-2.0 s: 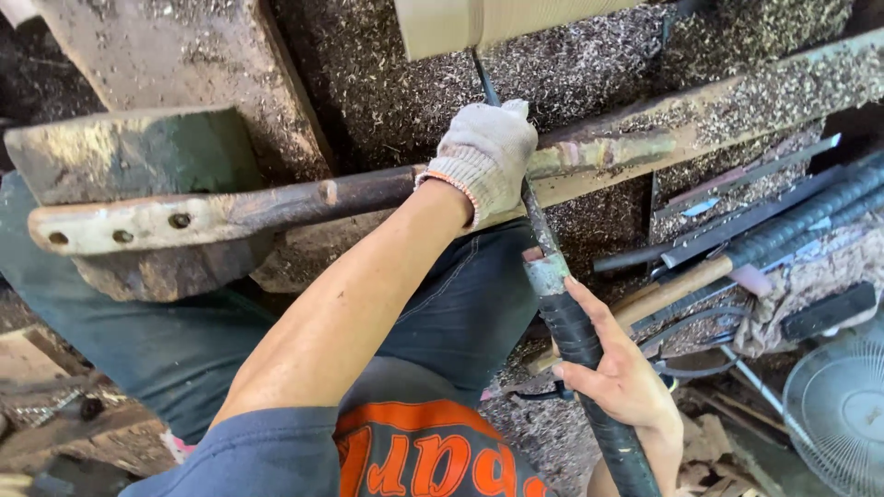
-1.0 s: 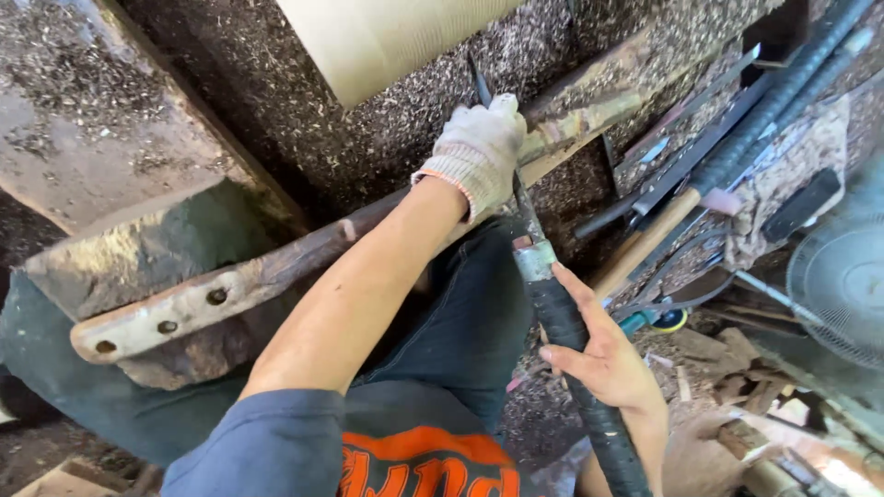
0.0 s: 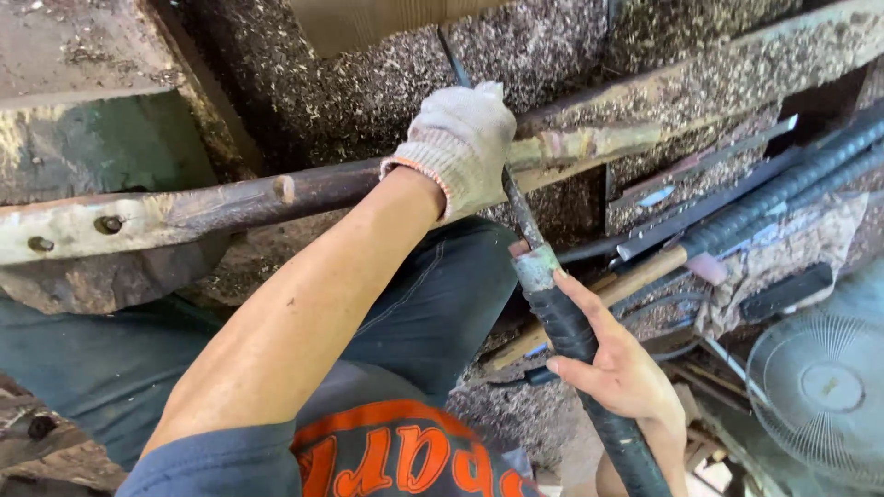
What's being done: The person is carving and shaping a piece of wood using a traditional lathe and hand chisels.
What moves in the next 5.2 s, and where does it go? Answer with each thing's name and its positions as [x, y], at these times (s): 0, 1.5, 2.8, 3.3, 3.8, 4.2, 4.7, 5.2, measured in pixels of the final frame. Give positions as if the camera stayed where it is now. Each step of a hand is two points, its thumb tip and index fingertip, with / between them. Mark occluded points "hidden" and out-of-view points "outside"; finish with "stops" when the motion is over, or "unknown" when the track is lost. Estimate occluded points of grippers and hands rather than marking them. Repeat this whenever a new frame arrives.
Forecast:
long turning chisel with black-wrapped handle: [555, 306] [513, 340] [526, 315] [547, 305] [533, 309] [512, 317] [516, 313] [538, 312]
left hand: [498, 180]/[483, 140] [441, 186]/[447, 97] [478, 181]/[479, 160] [482, 192]/[478, 161] [479, 182]/[479, 160] stops
right hand: [553, 367]/[558, 279] [517, 431]/[538, 345] [515, 392]/[543, 306] [550, 383]/[568, 294] [526, 390]/[550, 303] [492, 394]/[526, 312] [502, 393]/[533, 309] [537, 389]/[552, 303]

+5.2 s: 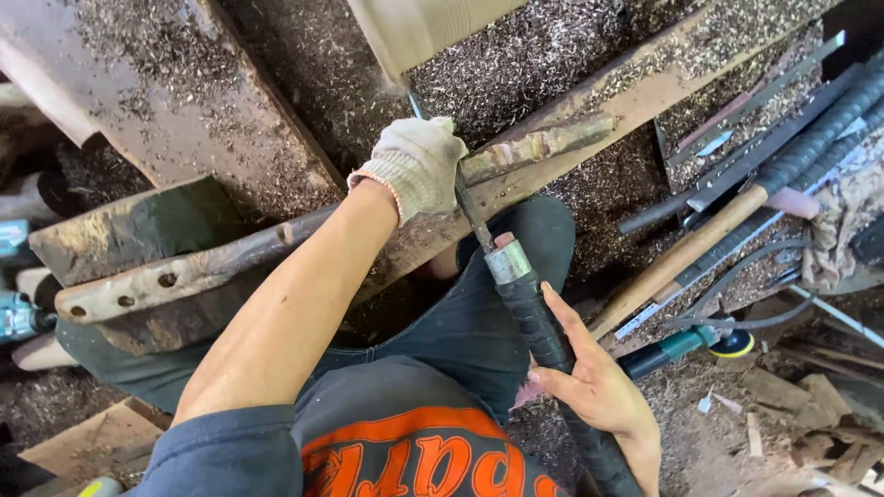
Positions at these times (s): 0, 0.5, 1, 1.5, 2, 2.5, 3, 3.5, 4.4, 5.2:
long turning chisel with black-wrapped handle: [524, 301] [530, 297] [501, 310] [503, 308] [519, 304] [520, 299] [501, 310] [518, 301] [520, 300] [494, 314]
right hand: [534, 379]/[542, 291] [546, 375]/[553, 289] [495, 391]/[521, 303] [497, 388]/[523, 301] [526, 385]/[540, 295] [533, 376]/[544, 285] [501, 391]/[524, 300] [529, 384]/[544, 289] [530, 381]/[544, 287] [491, 393]/[522, 305]

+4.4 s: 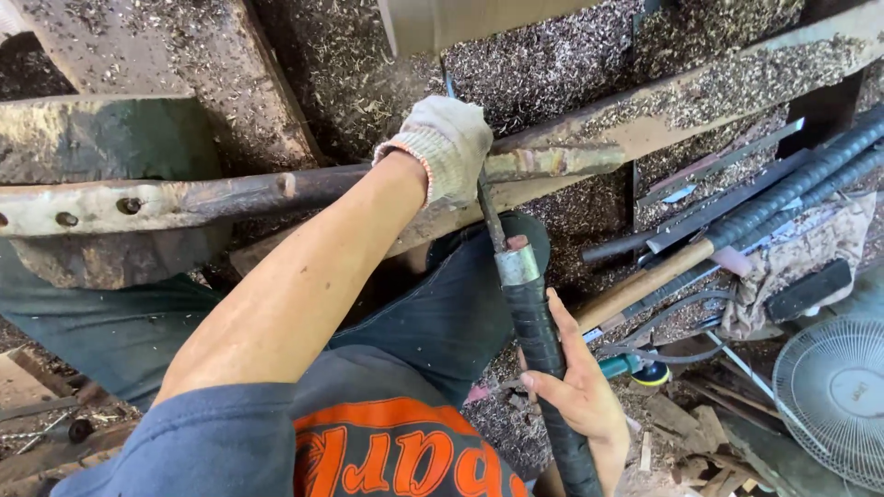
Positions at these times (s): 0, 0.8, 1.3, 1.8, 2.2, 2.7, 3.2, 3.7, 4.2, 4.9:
long turning chisel with black-wrapped handle: [528, 304] [501, 314] [523, 311] [546, 302] [516, 317] [484, 331] [528, 315] [567, 299] [580, 324] [561, 293]
left hand: [460, 182]/[462, 164] [457, 187]/[458, 163] [458, 182]/[460, 165] [460, 189]/[461, 167] [460, 182]/[463, 166] [451, 199]/[455, 172] [457, 186]/[461, 168] [468, 192]/[463, 170] [484, 166]/[525, 128] [471, 179]/[462, 139]
right hand: [526, 383]/[548, 295] [486, 391]/[523, 309] [517, 391]/[548, 304] [551, 378]/[569, 288] [506, 396]/[542, 312] [464, 405]/[509, 327] [524, 397]/[551, 310] [579, 373]/[586, 281] [610, 409]/[606, 327] [586, 379]/[580, 273]

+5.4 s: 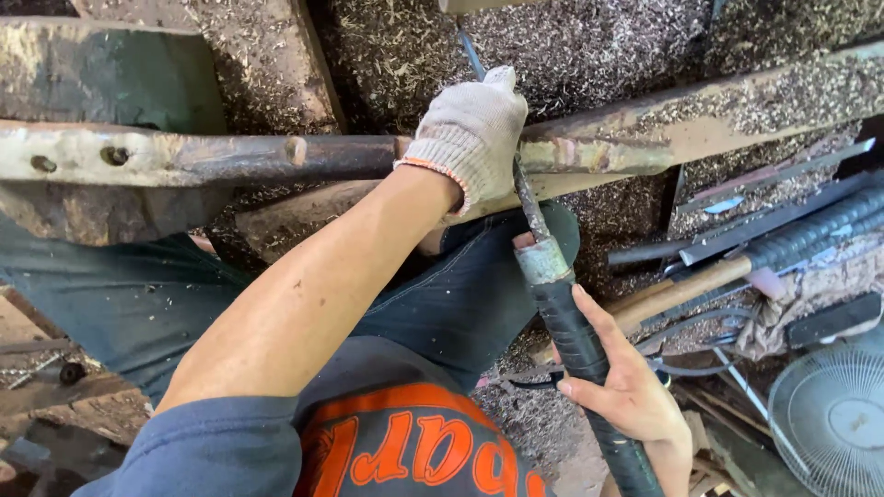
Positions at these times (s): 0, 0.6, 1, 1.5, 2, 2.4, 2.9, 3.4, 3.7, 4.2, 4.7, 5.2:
long turning chisel with black-wrapped handle: [558, 300] [517, 309] [482, 318] [502, 314] [549, 313] [547, 314] [505, 321] [485, 325] [521, 318] [571, 319] [550, 322] [511, 326]
left hand: [496, 165]/[497, 126] [491, 174]/[507, 136] [478, 168]/[503, 140] [494, 167]/[514, 132] [511, 166]/[511, 127] [507, 172]/[505, 141] [498, 185]/[503, 146] [496, 180]/[520, 147] [506, 166]/[517, 137] [521, 174]/[517, 147] [522, 179]/[525, 144] [512, 181]/[526, 150]
right hand: [562, 392]/[576, 293] [500, 399]/[532, 312] [452, 403]/[495, 320] [475, 401]/[516, 321] [545, 402]/[564, 317] [540, 408]/[561, 320] [480, 410]/[514, 330] [454, 405]/[498, 331] [498, 404]/[531, 324] [570, 407]/[583, 322] [536, 412]/[561, 332] [479, 408]/[517, 331]

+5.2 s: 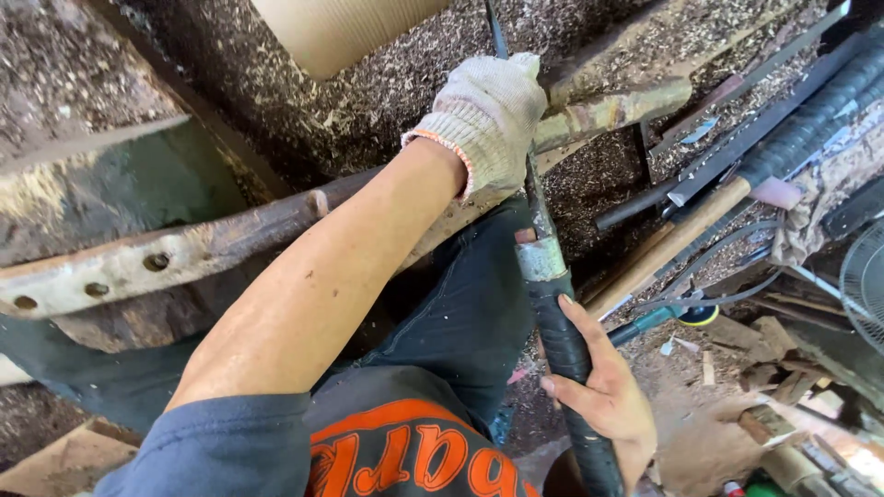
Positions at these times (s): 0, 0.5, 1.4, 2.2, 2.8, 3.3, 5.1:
long turning chisel with black-wrapped handle: [552, 300] [583, 322] [632, 273] [651, 236] [631, 246] [595, 263] [778, 191]
left hand: [509, 158]/[514, 122] [433, 9]/outside [533, 110]/[563, 66] [529, 108]/[535, 59] [538, 122]/[547, 58] [529, 118]/[551, 65] [323, 123]/[276, 60]
right hand: [545, 388]/[560, 303] [578, 402]/[603, 321] [638, 360]/[648, 253] [681, 328]/[670, 215] [644, 336]/[653, 229] [592, 351]/[618, 249] [717, 237]/[740, 214]

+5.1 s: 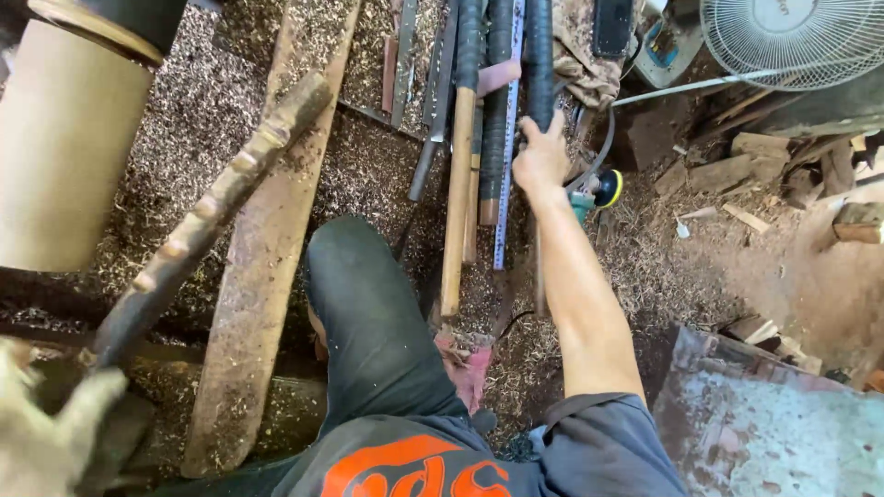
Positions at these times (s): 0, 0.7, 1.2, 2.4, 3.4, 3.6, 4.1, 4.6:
long turning chisel with black-wrapped handle: [540, 69] [536, 11] stops
white measuring tape strip: [510, 124] [554, 172] [334, 287] outside [14, 306] [14, 305] [6, 337] [484, 126]
left hand: [111, 381]/[34, 381] [175, 412]/[104, 378] outside outside outside outside outside outside
right hand: [523, 149]/[519, 119] [561, 170]/[564, 163] [387, 285]/[383, 279] [48, 68]/[55, 42] [65, 60]/[59, 42] [66, 60]/[64, 43] [175, 265]/[151, 238] [488, 191]/[484, 190]

